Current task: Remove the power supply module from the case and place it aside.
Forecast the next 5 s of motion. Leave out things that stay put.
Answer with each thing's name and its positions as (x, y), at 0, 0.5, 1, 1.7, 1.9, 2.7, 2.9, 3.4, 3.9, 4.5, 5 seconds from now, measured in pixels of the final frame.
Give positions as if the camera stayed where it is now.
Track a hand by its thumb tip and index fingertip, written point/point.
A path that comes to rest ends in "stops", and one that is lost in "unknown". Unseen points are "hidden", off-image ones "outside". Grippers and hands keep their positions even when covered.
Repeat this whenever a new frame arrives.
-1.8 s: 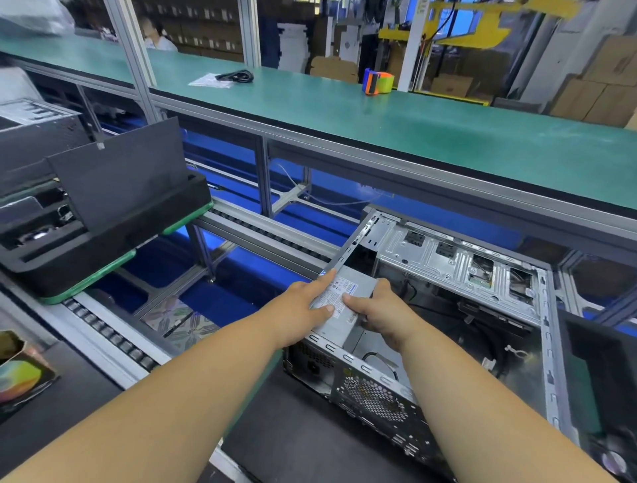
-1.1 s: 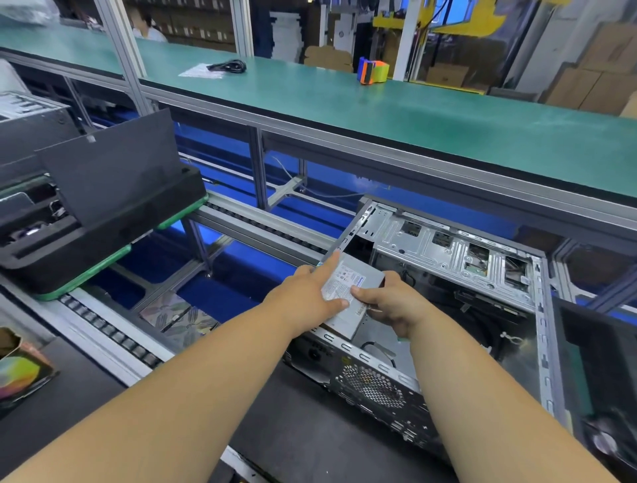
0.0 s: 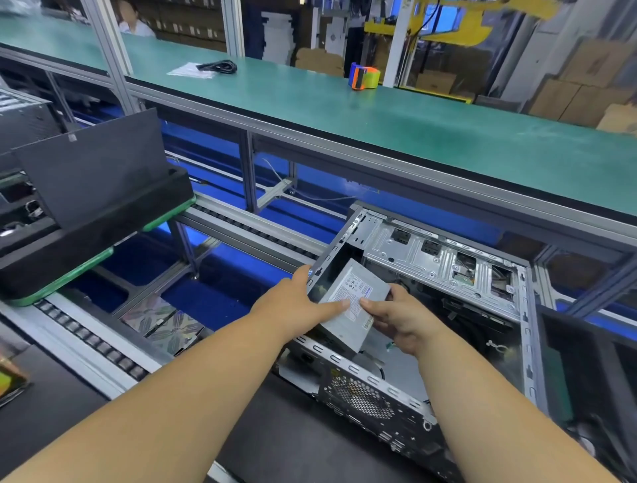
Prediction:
gray metal power supply with yellow wires: (353, 305) (346, 305) (343, 318) (367, 304) (380, 303) (449, 270) (439, 265) (339, 236) (288, 256) (407, 299) outside
left hand: (351, 303)/(318, 268) (340, 298)/(318, 273) (344, 294)/(317, 268) (316, 268)/(316, 248) (327, 269)/(327, 250) (432, 302)/(387, 208) (421, 274)/(373, 209) (320, 248)/(311, 229) (256, 256)/(272, 245) (352, 270)/(388, 283) (608, 320)/outside
right hand: (356, 304)/(366, 290) (372, 305)/(353, 249) (359, 310)/(326, 274) (400, 311)/(377, 257) (419, 321)/(394, 254) (473, 309)/(488, 238) (461, 343)/(454, 285) (452, 332)/(457, 326) (506, 266)/(489, 254) (617, 305)/(622, 278) outside

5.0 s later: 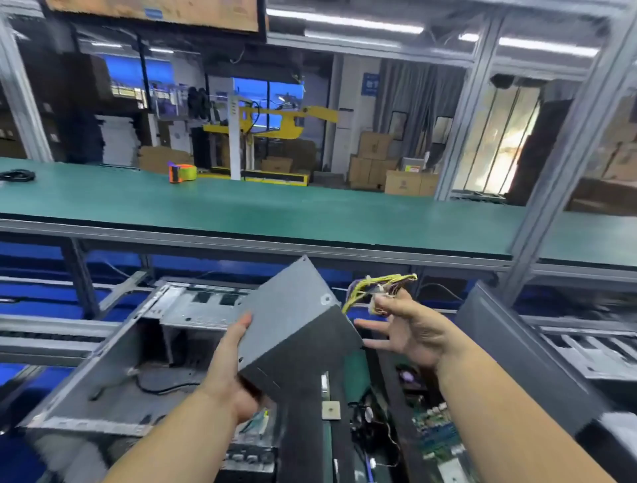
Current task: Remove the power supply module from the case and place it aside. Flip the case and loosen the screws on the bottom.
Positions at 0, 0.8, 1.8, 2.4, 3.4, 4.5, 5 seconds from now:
gray metal power supply with yellow wires: (296, 334) (374, 336) (364, 349) (358, 358) (360, 348) stops
left hand: (255, 311)/(279, 327) (338, 314)/(328, 322) (323, 357)/(323, 339) (325, 360)/(318, 346) (311, 354)/(318, 348) (73, 464)/(85, 451) outside/(45, 464)
right hand: (367, 308)/(368, 289) (393, 314)/(404, 306) (355, 335)/(378, 310) (342, 342)/(367, 322) (342, 399)/(347, 382) (303, 392)/(309, 378) (209, 443)/(231, 454)

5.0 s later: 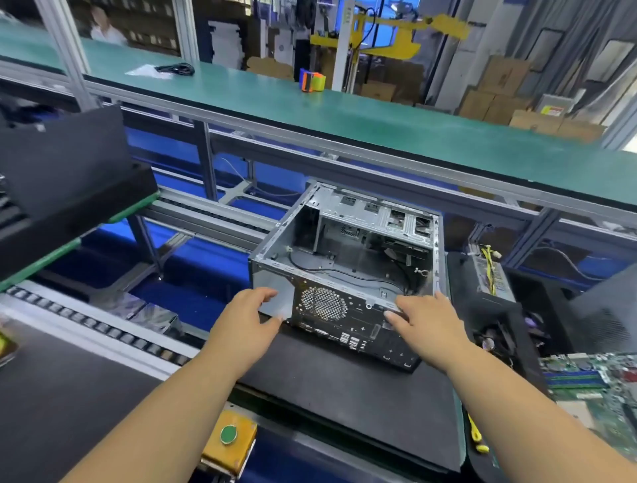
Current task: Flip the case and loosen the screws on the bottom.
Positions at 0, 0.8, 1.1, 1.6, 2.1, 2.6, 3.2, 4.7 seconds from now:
open black computer case: (350, 271) (358, 267) (352, 267) (342, 267) (336, 281) (340, 283) (347, 278) (355, 278)
left hand: (278, 314)/(276, 286) (385, 313)/(374, 277) (382, 335)/(374, 284) (354, 341)/(360, 287) (306, 320)/(313, 296) (314, 309)/(315, 299) (364, 340)/(327, 300) (277, 325)/(291, 266)
right hand: (387, 310)/(408, 322) (429, 340)/(417, 303) (434, 340)/(415, 301) (423, 345)/(402, 320) (378, 370)/(373, 373) (405, 358)/(375, 321) (419, 313)/(430, 277) (382, 333)/(400, 312)

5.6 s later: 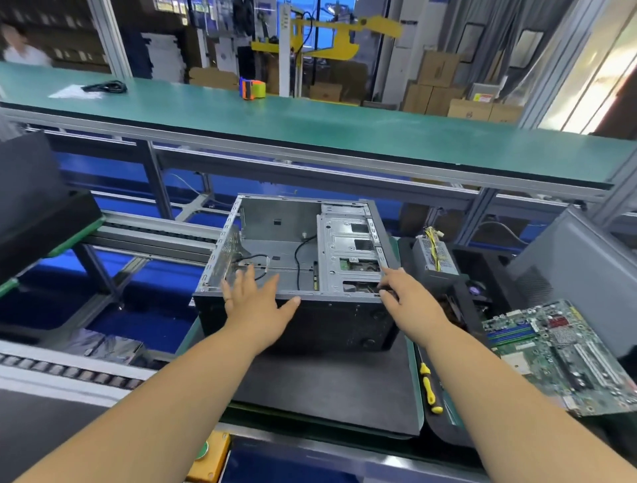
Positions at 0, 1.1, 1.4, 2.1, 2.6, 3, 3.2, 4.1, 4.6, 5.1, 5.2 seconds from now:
open black computer case: (299, 271) (299, 270) (301, 272) (321, 272) (328, 278) (326, 276) (327, 278) (303, 278) stops
left hand: (296, 294)/(275, 270) (272, 281)/(269, 258) (273, 282)/(268, 260) (329, 298)/(271, 271) (300, 305)/(264, 267) (290, 308)/(262, 263) (288, 306)/(260, 263) (291, 306)/(228, 270) (263, 306)/(224, 258) (279, 295)/(243, 259) (278, 293)/(244, 262)
right hand: (381, 292)/(379, 293) (383, 289)/(369, 290) (393, 317)/(370, 283) (389, 317)/(370, 280) (368, 337)/(355, 286) (377, 296)/(375, 255) (376, 298)/(374, 257) (361, 310)/(370, 270) (341, 319)/(360, 282) (376, 286)/(375, 286) (374, 290)/(375, 286)

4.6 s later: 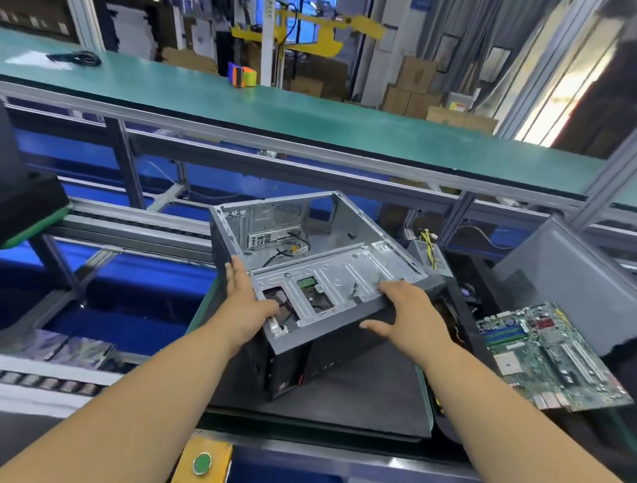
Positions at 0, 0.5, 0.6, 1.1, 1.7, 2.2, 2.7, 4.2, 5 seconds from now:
open black computer case: (314, 281) (314, 282) (314, 282) (318, 284) (324, 289) (316, 286) (311, 283) (326, 286) (335, 291)
yellow and black screwdriver: (433, 380) (433, 380) (433, 380) (433, 380) (433, 380) (433, 380) (432, 376) (428, 295) (424, 272)
left hand: (276, 309)/(234, 256) (297, 298)/(258, 259) (297, 296)/(259, 262) (289, 297)/(262, 257) (265, 288)/(254, 257) (401, 322)/(404, 298) (415, 322)/(417, 297) (331, 293)/(307, 257) (328, 281)/(297, 247)
right hand: (360, 323)/(377, 286) (394, 289)/(390, 290) (392, 294)/(390, 289) (393, 301)/(391, 301) (425, 316)/(416, 301) (456, 365)/(448, 355) (425, 383)/(437, 370) (424, 293)/(439, 299) (423, 281)/(433, 277)

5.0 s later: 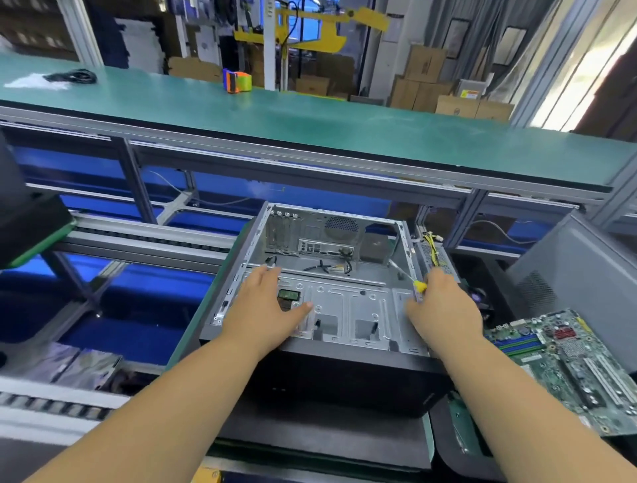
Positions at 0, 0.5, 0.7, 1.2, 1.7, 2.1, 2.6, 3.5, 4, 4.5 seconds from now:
yellow and black screwdriver: (419, 286) (328, 249) (321, 253) (323, 249) (314, 231) (308, 238) stops
left hand: (310, 301)/(279, 263) (298, 296)/(270, 260) (286, 279)/(266, 249) (296, 277)/(298, 263) (280, 276)/(305, 271) (298, 282)/(300, 280) (305, 283)/(298, 281) (301, 287)/(299, 282) (305, 284)/(298, 282) (305, 284)/(299, 282)
right hand: (418, 296)/(429, 291) (331, 255)/(337, 246) (325, 261)/(330, 254) (328, 251)/(328, 244) (313, 216)/(319, 224) (304, 228)/(310, 229) (302, 228)/(302, 208) (299, 228)/(300, 212) (300, 227)/(292, 213) (308, 221)/(312, 209)

